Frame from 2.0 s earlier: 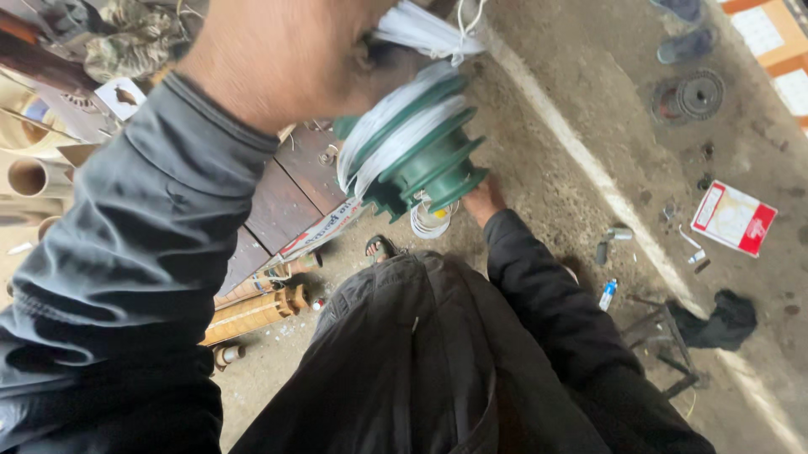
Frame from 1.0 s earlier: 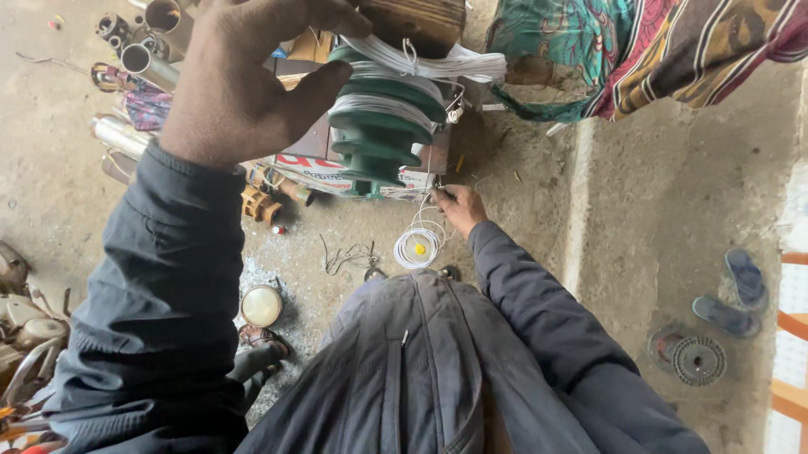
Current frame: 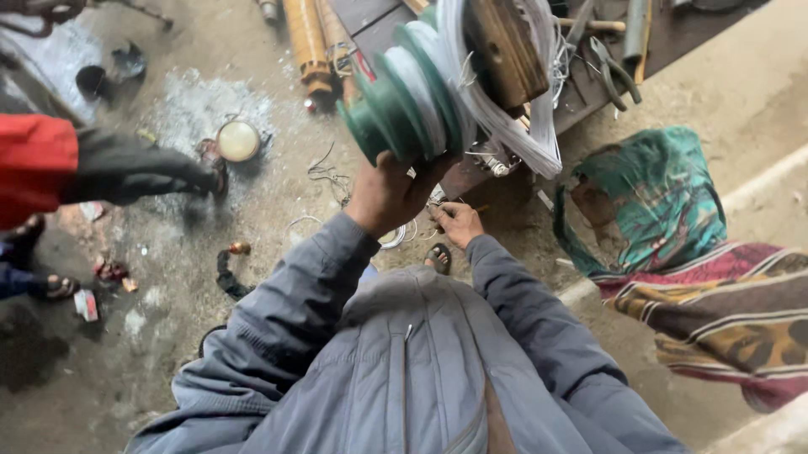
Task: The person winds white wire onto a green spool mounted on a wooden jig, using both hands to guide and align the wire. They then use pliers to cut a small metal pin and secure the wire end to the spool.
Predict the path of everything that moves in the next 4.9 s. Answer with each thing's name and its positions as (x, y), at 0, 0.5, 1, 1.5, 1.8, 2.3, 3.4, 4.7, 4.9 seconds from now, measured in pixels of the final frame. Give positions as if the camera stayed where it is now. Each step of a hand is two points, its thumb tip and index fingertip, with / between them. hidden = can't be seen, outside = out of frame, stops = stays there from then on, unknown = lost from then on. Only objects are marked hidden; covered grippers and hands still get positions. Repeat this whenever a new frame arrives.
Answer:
green stepped spool on a wooden arm: (401, 103) (398, 98) (374, 105) (357, 120) (355, 127) (359, 124) (387, 110) stops
metal pliers: (612, 69) (612, 69) (612, 69) (612, 69) (604, 77) (609, 90) (455, 199) (449, 228) (461, 251)
long loose strand of white wire: (429, 209) (414, 240) stops
left hand: (443, 163)/(441, 146) (434, 146)/(429, 134) (421, 154)/(415, 140) (405, 166)/(394, 161) (404, 171)/(394, 161) (406, 170)/(396, 159) (432, 152)/(425, 144) (427, 158)/(417, 142) (426, 164)/(417, 150)
right hand: (427, 205)/(429, 214) (475, 245)/(489, 226) (548, 184)/(559, 180) (586, 94)/(614, 76) (577, 95)/(599, 80) (583, 101)/(606, 79) (455, 208)/(464, 190) (453, 231)/(455, 228) (474, 249)/(470, 234)

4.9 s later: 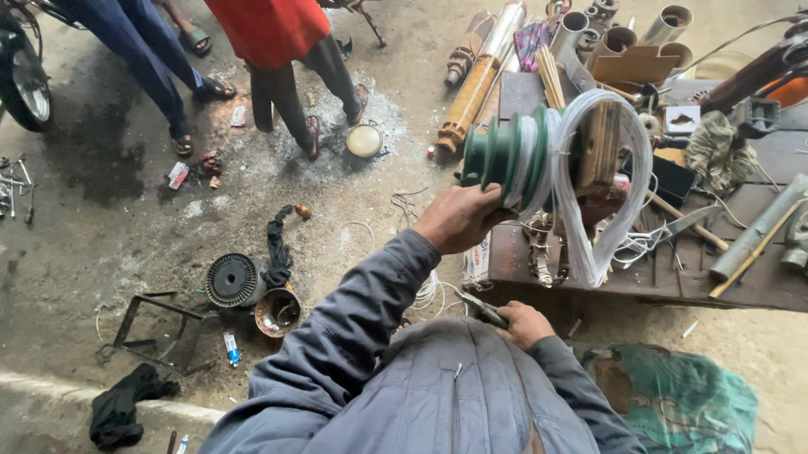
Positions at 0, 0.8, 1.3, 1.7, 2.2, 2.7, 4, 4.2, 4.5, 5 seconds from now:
green stepped spool on a wooden arm: (515, 156) (448, 153) (481, 159) (527, 165) (539, 172) (529, 168) (559, 174) (560, 172) (554, 169) (549, 174)
metal pliers: (484, 309) (682, 281) (680, 262) stops
long loose strand of white wire: (448, 290) hidden hidden hidden hidden hidden hidden hidden hidden (488, 238)
left hand: (508, 215)/(508, 201) (485, 217)/(493, 204) (497, 220)/(504, 208) (516, 225)/(513, 212) (519, 236)/(525, 214) (511, 227)/(522, 219) (524, 218)/(541, 208) (524, 216)/(533, 208) (514, 207)/(515, 200) (487, 272)/(485, 273)
right hand: (491, 328)/(496, 315) (646, 276)/(658, 289) (533, 319)/(541, 315) (496, 251)/(498, 230) (517, 249)/(514, 245) (520, 234)/(506, 247) (525, 246)/(518, 245) (515, 255)/(516, 253) (518, 244)/(531, 237) (500, 256)/(503, 252)

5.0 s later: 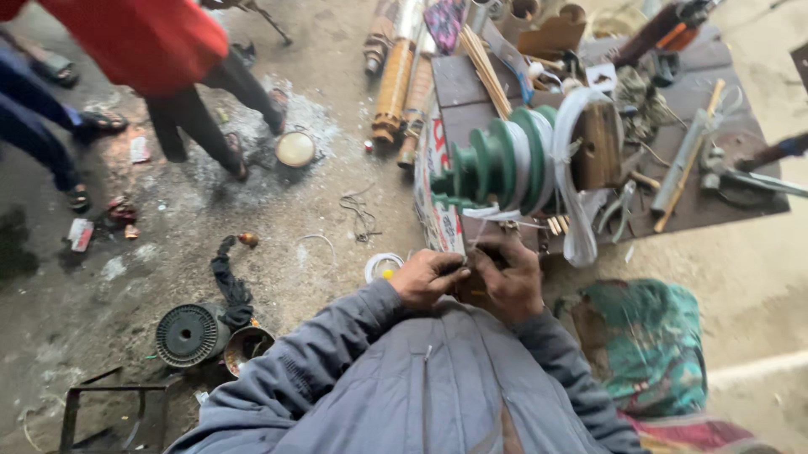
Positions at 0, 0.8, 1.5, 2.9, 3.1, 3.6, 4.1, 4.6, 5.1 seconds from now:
short piece of white wire: hidden hidden hidden (482, 317) (495, 331) (580, 274) (605, 228) (612, 211) (604, 206)
long loose strand of white wire: (462, 242) hidden hidden (470, 257) (458, 256) (416, 254) (381, 252) (358, 260) hidden
left hand: (466, 272)/(463, 272) (490, 222)/(492, 207) (490, 220)/(505, 200) (464, 270)/(467, 270) (451, 267)/(454, 267) (436, 262)/(433, 250) (392, 282)/(379, 269) (414, 300)/(411, 298) (428, 315)/(421, 312)
right hand: (475, 253)/(477, 248) (495, 234)/(488, 237) (497, 225)/(491, 230) (484, 317)/(481, 320) (496, 332)/(493, 335) (583, 263)/(584, 266) (589, 226)/(604, 224) (599, 213)/(607, 210) (608, 208)/(616, 205)

